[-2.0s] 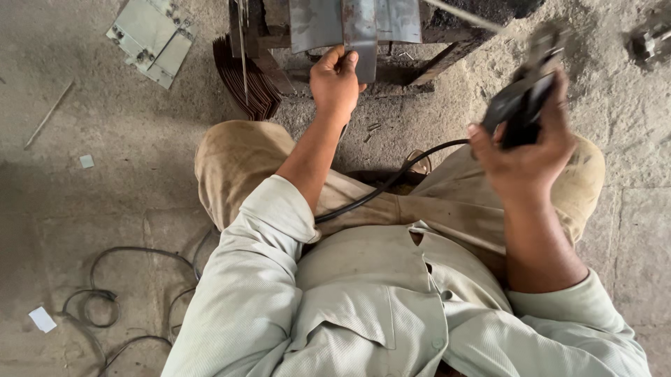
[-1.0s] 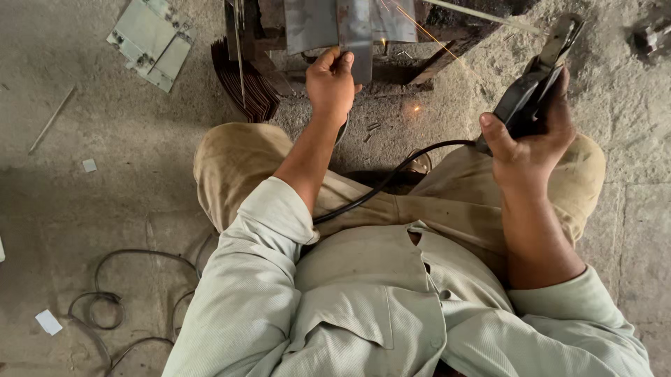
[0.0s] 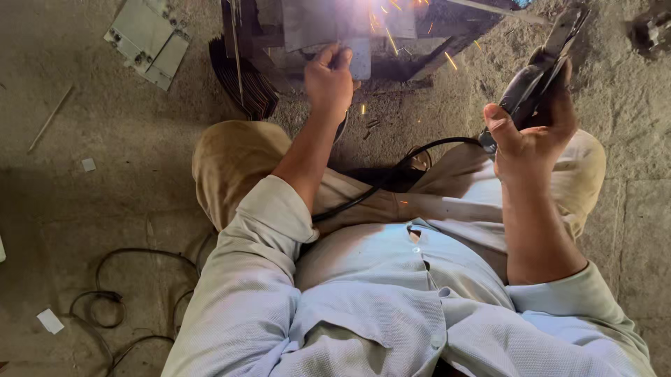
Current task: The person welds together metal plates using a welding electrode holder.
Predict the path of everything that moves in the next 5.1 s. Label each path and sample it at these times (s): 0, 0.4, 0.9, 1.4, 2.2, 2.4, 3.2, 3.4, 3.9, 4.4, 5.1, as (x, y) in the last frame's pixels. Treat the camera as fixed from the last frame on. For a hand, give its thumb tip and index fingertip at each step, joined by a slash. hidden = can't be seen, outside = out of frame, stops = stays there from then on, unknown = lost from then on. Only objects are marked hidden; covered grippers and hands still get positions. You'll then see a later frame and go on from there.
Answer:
black welding electrode holder with rod: (534, 82) (533, 82) (544, 79) (505, 101) (505, 97) (511, 94) (518, 89) (521, 88) (527, 85) (538, 78) (534, 92)
left hand: (348, 53)/(340, 46) (347, 52)/(348, 47) (348, 54)/(348, 50) (348, 51)/(349, 44) (347, 48)/(345, 40) (346, 50)/(347, 45) (347, 48)/(348, 44) (346, 47)/(347, 41) (346, 46)/(347, 41) (347, 44)/(350, 40) (353, 34)/(360, 39)
right hand: (493, 107)/(540, 65) (491, 110)/(536, 66) (516, 86)/(535, 66) (467, 120)/(508, 89) (461, 124)/(520, 78) (471, 120)/(509, 86) (478, 117)/(514, 86) (478, 114)/(516, 84) (487, 109)/(519, 82) (501, 105)/(526, 82) (488, 150)/(570, 77)

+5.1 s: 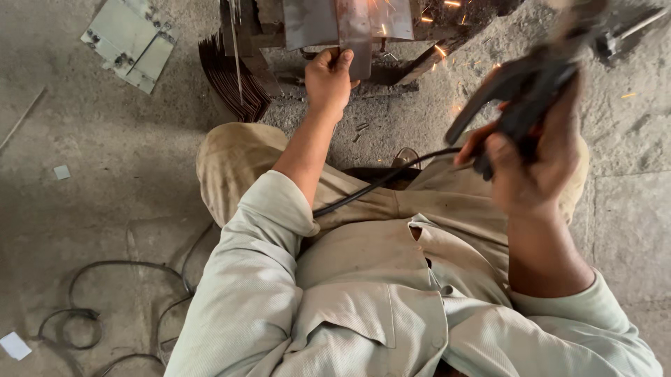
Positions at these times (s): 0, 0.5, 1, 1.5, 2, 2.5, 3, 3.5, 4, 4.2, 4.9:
black welding electrode holder with rod: (538, 86) (276, 188) (245, 171) (242, 158) (243, 147) (354, 97) (266, 138) (241, 163) (238, 154) stops
left hand: (349, 51)/(354, 55) (348, 68)/(362, 75) (341, 66)/(358, 75) (340, 67)/(352, 84) (339, 67)/(352, 86) (349, 71)/(355, 88) (351, 79)/(357, 94) (351, 77)/(357, 97) (356, 76)/(353, 98) (352, 79)/(359, 77) (346, 87)/(356, 74)
right hand: (502, 136)/(565, 74) (312, 225)/(290, 200) (277, 210)/(247, 179) (272, 194)/(245, 164) (276, 186)/(256, 152) (341, 141)/(365, 87) (294, 183)/(285, 155) (275, 199)/(250, 171) (272, 194)/(251, 170) (272, 192)/(253, 169) (267, 188)/(252, 164)

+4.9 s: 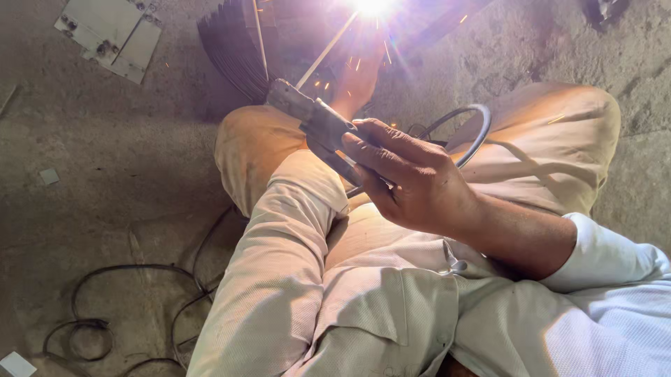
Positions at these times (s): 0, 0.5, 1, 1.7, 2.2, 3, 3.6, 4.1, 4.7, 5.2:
black welding electrode holder with rod: (327, 126) (331, 118) (331, 116) (336, 108) (628, 56) (545, 75) (533, 77) (529, 77) (520, 80) (528, 80)
left hand: (377, 63)/(383, 49) (377, 55)/(377, 77) (375, 65)/(377, 62) (372, 53)/(373, 74) (376, 67)/(362, 87) (359, 61)/(342, 68) (356, 62)/(339, 69) (352, 62)/(333, 74) (353, 63)/(332, 76) (357, 63)/(336, 70)
right hand: (357, 169)/(348, 141) (362, 159)/(357, 125) (366, 157)/(359, 125) (370, 155)/(367, 120) outside/(654, 16) (528, 91)/(559, 54) (520, 93)/(546, 57) (514, 96)/(538, 58) (503, 104)/(534, 62) (513, 96)/(540, 63)

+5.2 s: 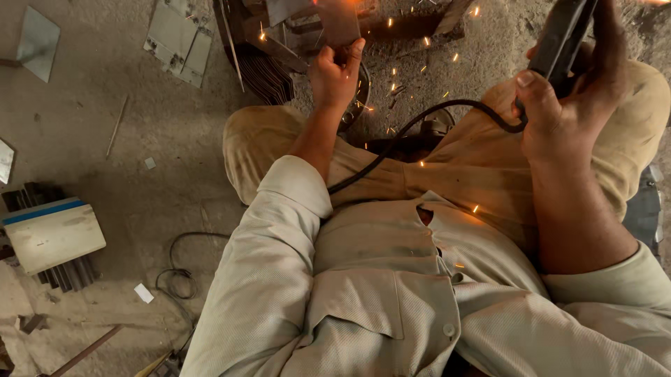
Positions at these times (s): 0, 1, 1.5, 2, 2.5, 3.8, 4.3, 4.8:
black welding electrode holder with rod: (559, 42) (548, 36) (549, 30) (552, 28) (547, 28) (576, 27) (322, 117) (226, 86)
left hand: (362, 45)/(347, 55) (364, 39)/(340, 52) (363, 39)/(341, 54) (360, 36)/(345, 49) (359, 37)/(344, 31) (372, 37)/(355, 56) (424, 96)/(410, 88) (364, 34)/(391, 19)
right hand: (521, 76)/(592, 5) (524, 73)/(578, 4) (524, 68)/outside (528, 65)/outside (518, 69)/(565, 1) (536, 63)/outside (366, 154)/(344, 128) (274, 126)/(232, 95)

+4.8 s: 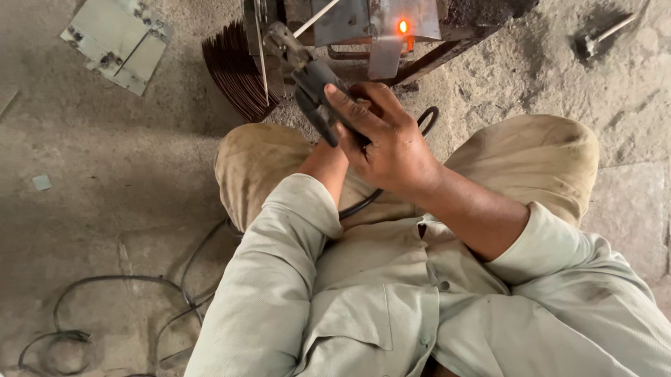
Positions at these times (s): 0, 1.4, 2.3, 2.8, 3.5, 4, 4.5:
black welding electrode holder with rod: (315, 82) (314, 62) (316, 60) (320, 60) (324, 58) (324, 65) (322, 82)
left hand: (366, 80)/(386, 76) (347, 67)/(352, 47) (375, 58)/(354, 35) (381, 71)/(382, 61) (388, 84)/(383, 61) (385, 76)/(369, 52) (386, 81)/(371, 59)
right hand: (342, 129)/(328, 90) (337, 107)/(326, 63) (342, 107)/(328, 62) (342, 104)/(335, 63) (349, 102)/(338, 54) (349, 96)/(341, 62) (353, 129)/(338, 89)

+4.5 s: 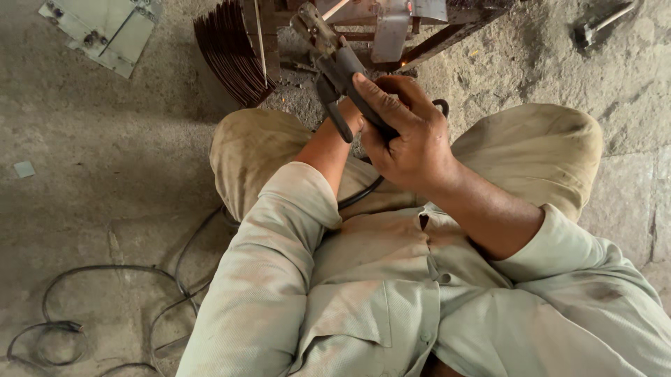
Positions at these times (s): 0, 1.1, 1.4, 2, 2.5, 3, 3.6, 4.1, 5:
black welding electrode holder with rod: (341, 69) (349, 66) (350, 64) (354, 63) (355, 63) (372, 65) (562, 51) (530, 51) (520, 55)
left hand: (392, 72)/(377, 49) (391, 63)/(371, 46) (400, 75)/(384, 56) (395, 76)/(379, 60) (399, 96)/(387, 83) (398, 101)/(383, 91) (376, 130)/(360, 127) (369, 134)/(353, 129) (363, 136)/(345, 129)
right hand: (370, 120)/(359, 76) (373, 116)/(365, 73) (372, 114)/(367, 68) (369, 115)/(371, 67) (373, 111)/(373, 65) (385, 111)/(391, 65) (517, 87)/(588, 28) (500, 73)/(552, 30) (502, 74)/(542, 34)

